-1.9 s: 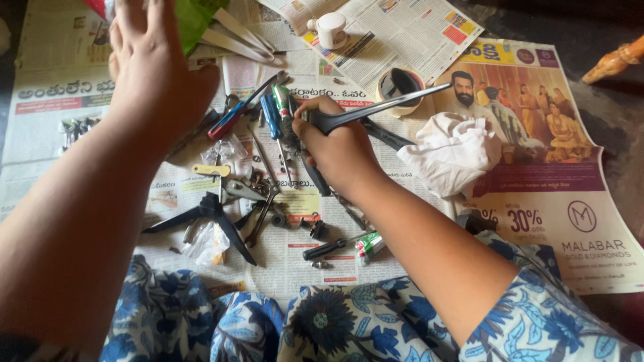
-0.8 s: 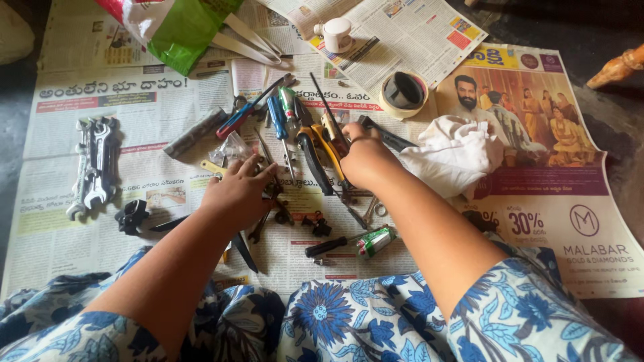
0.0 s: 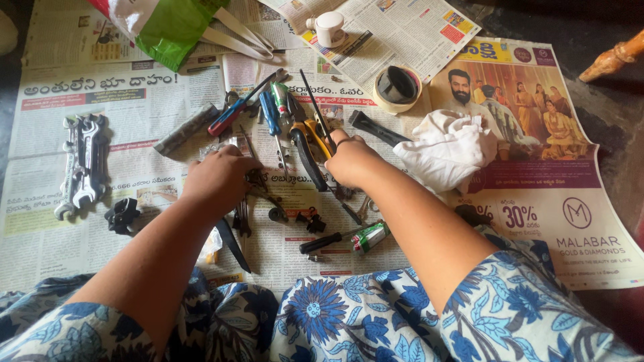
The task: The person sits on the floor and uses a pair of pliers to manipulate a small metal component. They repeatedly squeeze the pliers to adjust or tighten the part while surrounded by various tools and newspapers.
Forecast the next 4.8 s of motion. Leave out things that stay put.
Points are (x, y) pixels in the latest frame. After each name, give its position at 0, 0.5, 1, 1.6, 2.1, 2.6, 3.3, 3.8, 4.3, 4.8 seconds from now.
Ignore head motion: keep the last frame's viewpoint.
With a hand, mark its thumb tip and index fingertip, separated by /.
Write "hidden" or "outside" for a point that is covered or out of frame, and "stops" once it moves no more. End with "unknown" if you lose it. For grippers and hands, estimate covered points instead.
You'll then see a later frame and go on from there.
black long-handled brush: (320, 116) (320, 116) (319, 119) (319, 119) (327, 113) (326, 114) (325, 114) (325, 112) (329, 107) (348, 101)
small dark metal wrench: (243, 213) (243, 213) (243, 213) (243, 213) (243, 213) (243, 213) (235, 214) (241, 209) (246, 113) (252, 144)
small clear plastic packet: (222, 146) (230, 153) (229, 157) (233, 128) (240, 134) (268, 157) (268, 157) (268, 157) (268, 157) hidden
left hand: (248, 184)/(260, 169) (226, 166)/(234, 154) (218, 173)/(226, 155) (220, 136)/(219, 132) (225, 122)/(225, 112) (244, 192)/(243, 165) (230, 211)/(247, 208) (236, 214)/(243, 200) (250, 127)/(243, 122) (256, 165)/(268, 151)
right hand: (329, 165)/(335, 135) (327, 167)/(329, 145) (325, 169)/(328, 147) (325, 170)/(327, 148) (328, 163)/(325, 150) (327, 164)/(325, 150) (326, 166)/(324, 150) (323, 162)/(323, 149) (318, 145)/(321, 149) (320, 99)/(305, 146)

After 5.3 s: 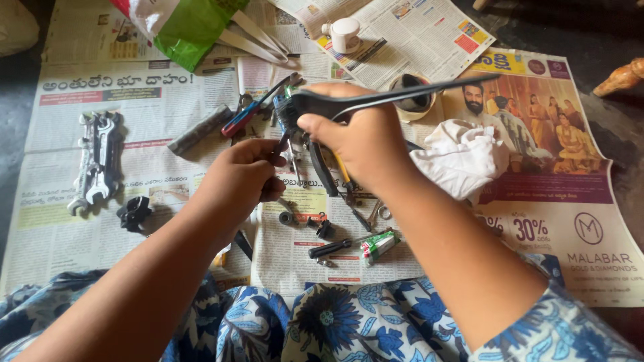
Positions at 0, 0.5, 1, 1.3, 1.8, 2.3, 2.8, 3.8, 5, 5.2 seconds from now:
black long-handled brush: (367, 100) (343, 123) (318, 171) (347, 142) (365, 130) (360, 133) (357, 132) (360, 131) (350, 137) (359, 126)
small dark metal wrench: (280, 147) (278, 151) (266, 159) (287, 153) (288, 147) (288, 150) (288, 149) (288, 149) (284, 155) (285, 157)
left hand: (274, 167)/(285, 152) (273, 159)/(282, 146) (273, 161)/(279, 152) (280, 163)/(266, 145) (277, 160)/(264, 147) (277, 159)/(260, 151) (276, 162)/(259, 155) (279, 161)/(261, 156) (282, 159)/(272, 151) (280, 161)/(270, 152)
right hand: (302, 121)/(302, 96) (301, 143)/(290, 123) (285, 164)/(273, 146) (306, 134)/(306, 114) (318, 123)/(317, 104) (311, 132)/(305, 115) (307, 130)/(306, 113) (308, 130)/(309, 114) (296, 145)/(293, 130) (299, 144)/(292, 131)

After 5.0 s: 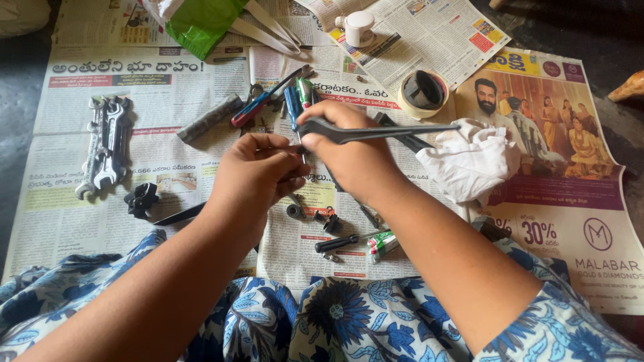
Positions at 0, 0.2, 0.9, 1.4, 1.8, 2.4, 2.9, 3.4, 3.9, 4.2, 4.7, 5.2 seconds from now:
black long-handled brush: (364, 134) (374, 123) (379, 121) (368, 134) (360, 141) (366, 132) (362, 136) (378, 123) (362, 133) (369, 133) stops
right hand: (309, 140)/(306, 124) (313, 139)/(305, 125) (324, 132)/(320, 117) (301, 148)/(292, 133) (317, 134)/(308, 116) (314, 134)/(310, 118) (315, 136)/(312, 119) (328, 124)/(323, 109) (306, 149)/(296, 134) (326, 130)/(320, 114) (322, 129)/(317, 112) (314, 131)/(307, 116)

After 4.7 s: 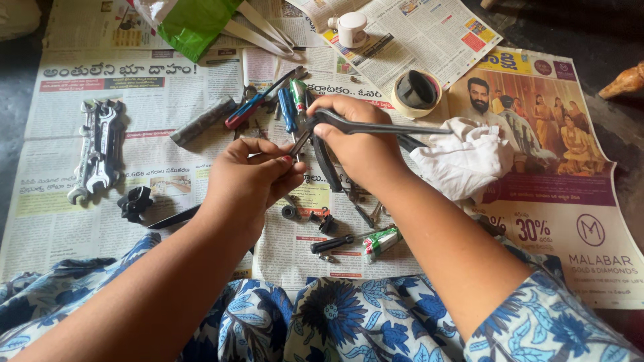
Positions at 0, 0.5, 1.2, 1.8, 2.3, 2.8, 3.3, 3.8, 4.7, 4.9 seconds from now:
black long-handled brush: (367, 128) (364, 130) (365, 134) (364, 139) (363, 140) (391, 122) (391, 116) (378, 123) (364, 126) (356, 130)
small dark metal wrench: (298, 146) (293, 146) (295, 141) (290, 139) (292, 138) (296, 134) (298, 144) (278, 144) (285, 144) (279, 148)
left hand: (285, 160)/(273, 153) (284, 155)/(272, 148) (283, 154)/(271, 146) (282, 150)/(273, 142) (281, 150)/(274, 142) (284, 153)/(275, 142) (294, 170)/(300, 149) (287, 156)/(278, 144) (280, 156)/(286, 146) (277, 156)/(283, 147)
right hand: (318, 128)/(313, 111) (310, 130)/(303, 115) (318, 125)/(311, 111) (306, 126)/(298, 111) (313, 123)/(306, 106) (331, 105)/(330, 90) (324, 108)/(322, 93) (313, 120)/(308, 96) (303, 140)/(296, 123) (295, 155)/(285, 141)

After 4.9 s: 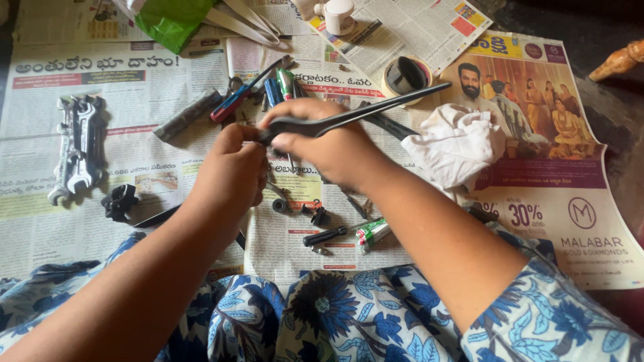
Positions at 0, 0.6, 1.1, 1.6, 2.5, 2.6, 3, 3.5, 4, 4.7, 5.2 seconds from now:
black long-handled brush: (342, 119) (353, 113) (362, 104) (350, 113) (342, 118) stops
small dark metal wrench: (264, 139) (276, 137) (276, 136) (280, 138) (272, 143) (276, 138) (271, 140) (269, 141) (270, 142) stops
left hand: (262, 147)/(268, 138) (271, 152)/(275, 143) (270, 151)/(272, 141) (274, 157)/(277, 145) (267, 153)/(269, 146) (269, 157)/(273, 147) (266, 152)/(270, 144) (264, 151)/(268, 143) (264, 156)/(267, 149) stops
right hand: (281, 145)/(269, 131) (299, 121)/(291, 107) (302, 118)/(293, 102) (302, 126)/(296, 112) (289, 138)/(282, 126) (299, 121)/(293, 106) (294, 132)/(283, 120) (289, 134)/(279, 120) (289, 135)/(282, 122) (294, 133)/(288, 120) (295, 132)/(291, 119)

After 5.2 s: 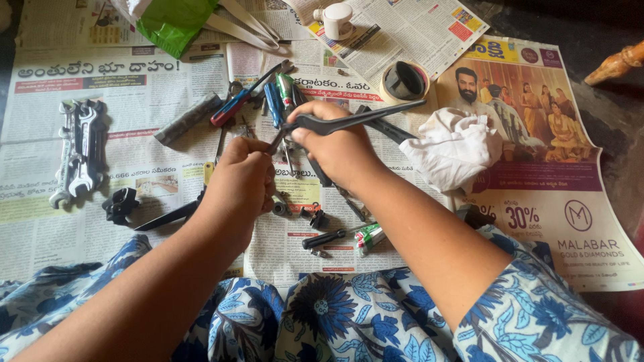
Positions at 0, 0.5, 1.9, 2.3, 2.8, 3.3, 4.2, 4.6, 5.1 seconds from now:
black long-handled brush: (344, 123) (345, 125) (346, 123) (343, 125) (350, 124) (344, 121) (355, 112) (356, 119) (357, 113)
small dark metal wrench: (275, 145) (272, 144) (277, 146) (273, 149) (277, 149) (278, 157) (286, 138) (279, 138) (280, 141)
left hand: (268, 162)/(273, 152) (266, 162)/(271, 151) (271, 162)/(274, 155) (267, 163)/(273, 153) (269, 154)/(278, 156) (272, 160)/(276, 154) (283, 155)/(284, 146) (277, 150)/(278, 144) (275, 152)/(282, 146)
right hand: (295, 136)/(291, 123) (288, 136)/(282, 126) (300, 138)/(292, 125) (288, 148)/(281, 138) (285, 143)/(285, 138) (281, 149)/(281, 146) (309, 121)/(311, 114) (298, 120)/(301, 110) (296, 123)/(296, 120)

